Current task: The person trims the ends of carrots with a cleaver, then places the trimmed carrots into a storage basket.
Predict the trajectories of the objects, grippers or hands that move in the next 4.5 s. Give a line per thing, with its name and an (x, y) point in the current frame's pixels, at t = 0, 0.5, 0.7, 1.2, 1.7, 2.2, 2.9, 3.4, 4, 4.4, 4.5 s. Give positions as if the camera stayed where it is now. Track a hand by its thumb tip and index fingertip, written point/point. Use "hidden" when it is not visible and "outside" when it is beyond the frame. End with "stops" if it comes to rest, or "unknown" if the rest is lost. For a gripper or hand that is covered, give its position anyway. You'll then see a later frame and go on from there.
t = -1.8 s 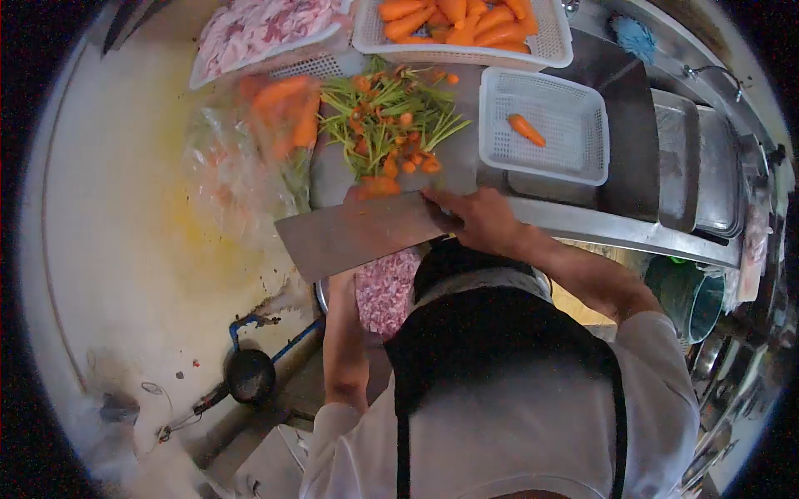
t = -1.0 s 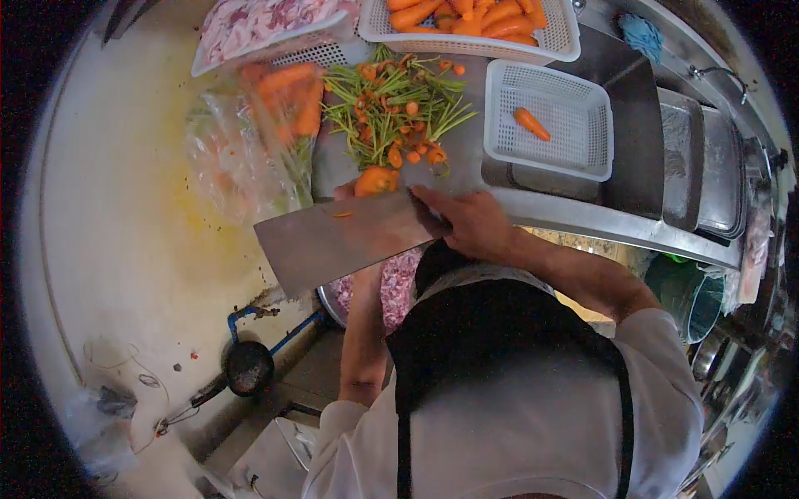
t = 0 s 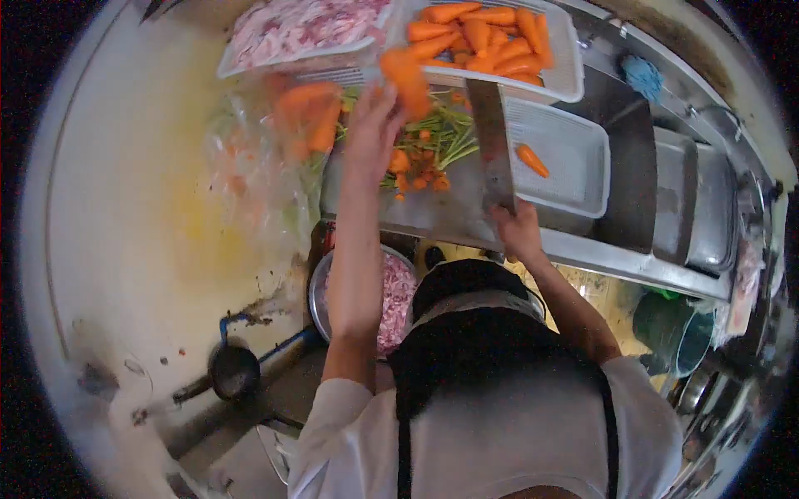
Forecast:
steel cleaver: (491, 143) (502, 172) (484, 169) (467, 172) (470, 181) (460, 177) (487, 185) (467, 171) (487, 166) (468, 176) (423, 184)
clear plastic bag of carrots: (270, 162) (269, 152) (274, 153) (269, 152) (279, 146) (274, 142) (268, 142) (272, 151) stops
stout orange carrot: (406, 82) (465, 51) stops
tapered orange carrot: hidden hidden hidden hidden hidden hidden (256, 163) (165, 233) (383, 147) (376, 177) (367, 182)
left hand: (391, 90)/(389, 76) (235, 177)/(220, 175) (248, 171)/(234, 167) (215, 163)/(213, 166) (256, 134)/(253, 127) (255, 133)/(244, 125) (228, 152)/(233, 150) (105, 220)/(116, 204) (397, 147)/(386, 136) (379, 193)/(367, 178) (377, 194)/(365, 179)
right hand: (496, 211)/(498, 200) (501, 230)/(505, 232) (492, 229)/(490, 225) (483, 235)/(481, 228) (483, 239)/(484, 230) (476, 240)/(478, 243) (498, 247)/(497, 244) (486, 230)/(488, 230) (504, 228)/(505, 223) (496, 229)/(494, 213) (481, 229)/(476, 207)

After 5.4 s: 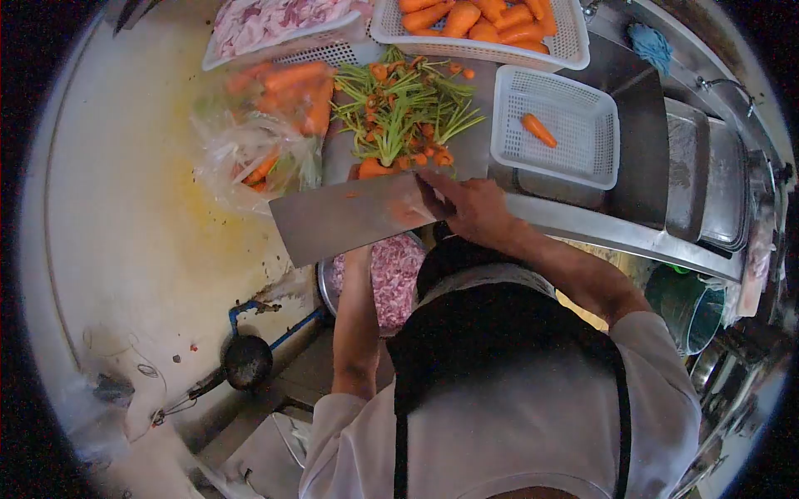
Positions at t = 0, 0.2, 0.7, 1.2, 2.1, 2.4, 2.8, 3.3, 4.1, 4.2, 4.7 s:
steel cleaver: (356, 217) (356, 223) (401, 148) (416, 131) (486, 122) (529, 139) (522, 141) (497, 148) (485, 135) (484, 136) (475, 145)
tapered orange carrot: (375, 171) (374, 175) (355, 200) (367, 190) (390, 101) (434, 12) stops
thick orange carrot: hidden hidden hidden hidden hidden hidden hidden (265, 152) (252, 192) (295, 173) (344, 159)
left hand: (383, 204)/(366, 184) (384, 213)/(367, 193) (383, 220)/(356, 192) (349, 189)/(329, 179) (351, 111)/(364, 100) (255, 139)/(255, 134) (249, 148)/(249, 147) (269, 157)/(254, 151) (242, 216)/(251, 176) (264, 187)/(292, 147) (366, 162)/(356, 148)
right hand: (436, 203)/(425, 174) (434, 206)/(422, 176) (465, 173)/(454, 158) (450, 185)/(451, 175) (498, 183)/(496, 184) (523, 204)/(526, 214) (523, 206)/(525, 213) (508, 214)/(505, 211) (502, 197)/(508, 202) (501, 193)/(508, 202) (501, 194)/(505, 189)

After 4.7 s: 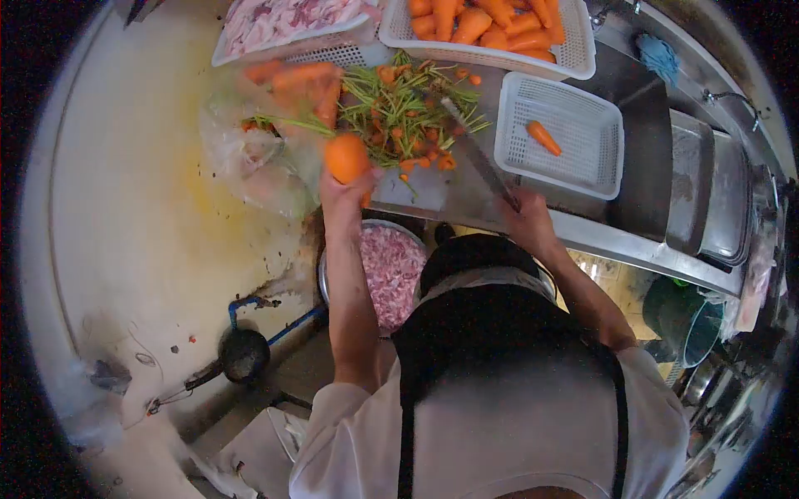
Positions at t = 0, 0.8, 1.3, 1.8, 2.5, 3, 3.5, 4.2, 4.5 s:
steel cleaver: (477, 152) (365, 221) (423, 141) (360, 231) (362, 233) (407, 153) (371, 198) (379, 167) (443, 132)
thick orange carrot: (347, 161) (382, 177) (366, 185) (386, 173) (389, 182) (373, 184) (395, 161) (370, 194) (382, 163)
left hand: (369, 165)/(359, 151) (385, 188)/(385, 168) (389, 197)/(368, 175) (389, 209)/(372, 187) (390, 217)/(378, 190) (386, 200)/(372, 173) (415, 186)/(376, 160) (390, 193)/(359, 173) (404, 173)/(388, 152)
right hand: (500, 201)/(505, 196) (456, 216)/(437, 180) (479, 174)/(471, 158) (446, 212)/(433, 182) (441, 213)/(428, 185) (467, 186)/(459, 168) (459, 214)/(443, 176) (453, 199)/(440, 164) (474, 190)/(472, 176)

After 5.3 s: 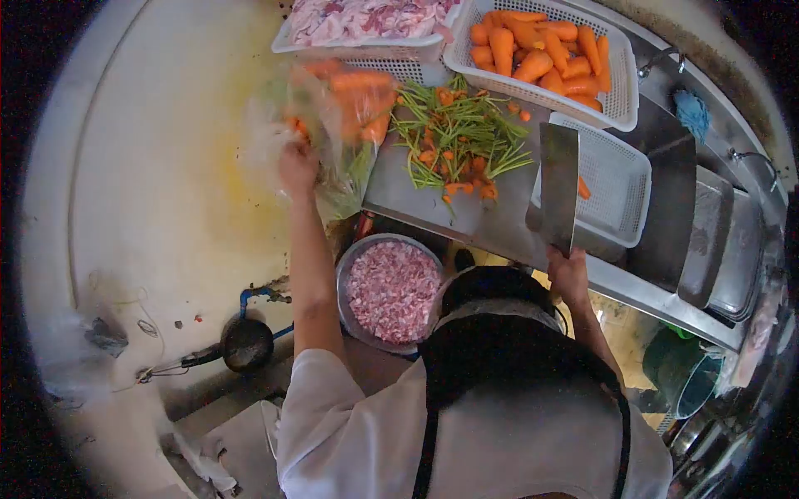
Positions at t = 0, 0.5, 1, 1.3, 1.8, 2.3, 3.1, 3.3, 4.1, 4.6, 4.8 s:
steel cleaver: (559, 187) (538, 196) (520, 189) (531, 198) (528, 175) (425, 232) (463, 183) (402, 241) (460, 173) (403, 240) (402, 255)
long orange carrot: hidden hidden (304, 112) (267, 131) (352, 159) (440, 195) (415, 210) (428, 203) (425, 215) (425, 203) (429, 209)
left hand: (310, 149)/(300, 140) (308, 115)/(296, 105) (315, 127)/(311, 109) (279, 124)/(277, 116) (394, 178)/(369, 156) (451, 217)/(438, 186) (437, 226)/(427, 200) (447, 229)/(435, 200) (449, 227)/(429, 198) (410, 239)/(400, 217) (414, 246)/(404, 224)
right hand: (552, 247)/(554, 252) (543, 260)/(542, 251) (531, 253)/(530, 244) (537, 256)/(536, 243) (537, 232)/(540, 227) (508, 247)/(500, 215) (510, 223)/(503, 204) (488, 250)/(474, 217) (499, 221)/(501, 196) (485, 243)/(477, 218) (483, 252)/(473, 222)

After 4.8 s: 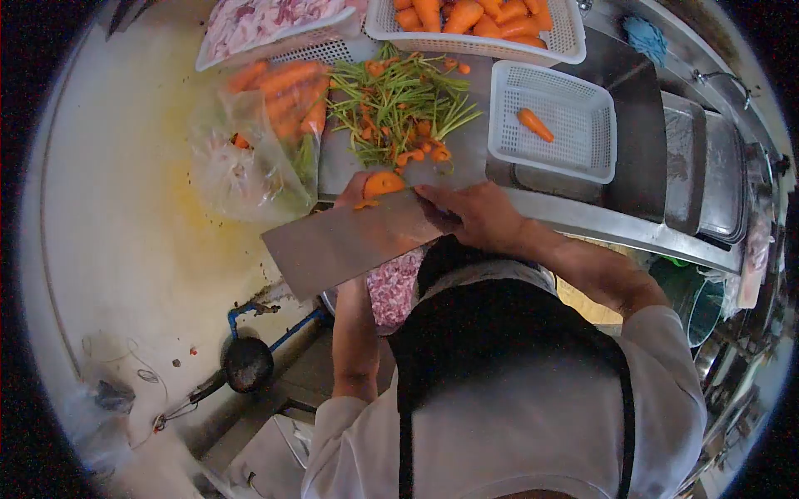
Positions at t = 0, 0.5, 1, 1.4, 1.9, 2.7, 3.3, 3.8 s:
steel cleaver: (355, 241) (401, 143) (415, 133) (458, 131) (492, 148) (444, 139) (445, 140) (454, 118)
long orange carrot: (383, 186) (349, 185) (356, 176) (364, 154) outside stops
conical orange carrot: hidden hidden hidden hidden hidden (290, 130) (193, 169) (243, 119)
left hand: (375, 227)/(359, 207) (368, 192)/(343, 175) (340, 200)/(341, 187) (347, 174)/(349, 163) (213, 150)/(211, 145) (310, 135)/(306, 129) (221, 197)/(220, 195) (260, 135)/(264, 102)
right hand: (440, 218)/(422, 188) (457, 178)/(452, 164) (444, 192)/(441, 174) (483, 193)/(483, 189) (506, 212)/(507, 210) (464, 205)/(468, 201) (464, 201)/(469, 197) (486, 190)/(491, 184)

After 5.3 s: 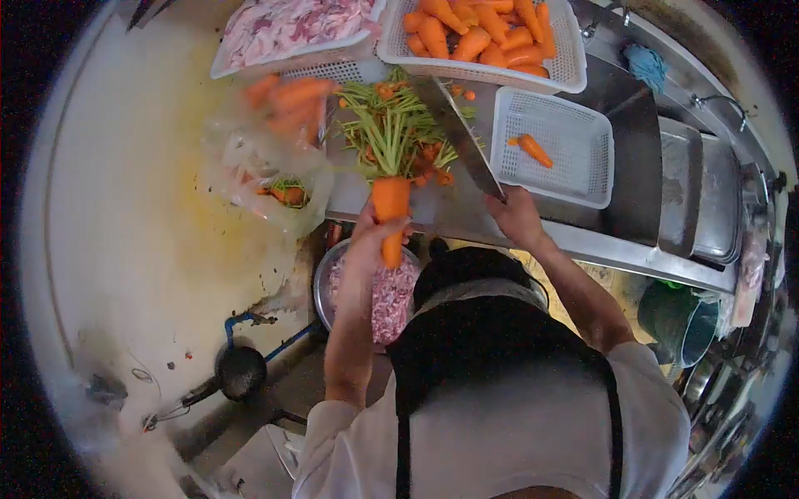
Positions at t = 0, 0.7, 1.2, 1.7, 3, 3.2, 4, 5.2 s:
steel cleaver: (458, 135) (366, 247) (357, 224) (439, 172) (463, 145) (442, 153) (445, 162) (438, 199)
conical orange carrot: (391, 215) (390, 199) (376, 207) (360, 216) (550, 33) stops
carrot with green stems: hidden hidden hidden hidden hidden hidden (252, 175) (373, 145)
left hand: (403, 219)/(399, 194) (374, 196)/(396, 185) (380, 221)/(374, 205) (377, 224)/(368, 201) (285, 208)/(279, 191) (290, 205)/(285, 191) (242, 163)/(245, 167) (383, 161)/(361, 144)
right hand: (491, 197)/(490, 181) (448, 228)/(440, 202) (426, 213)/(417, 187) (489, 205)/(485, 191) (487, 200)/(487, 192) (476, 209)/(479, 201) (473, 216)/(477, 210) (486, 212)/(485, 194)

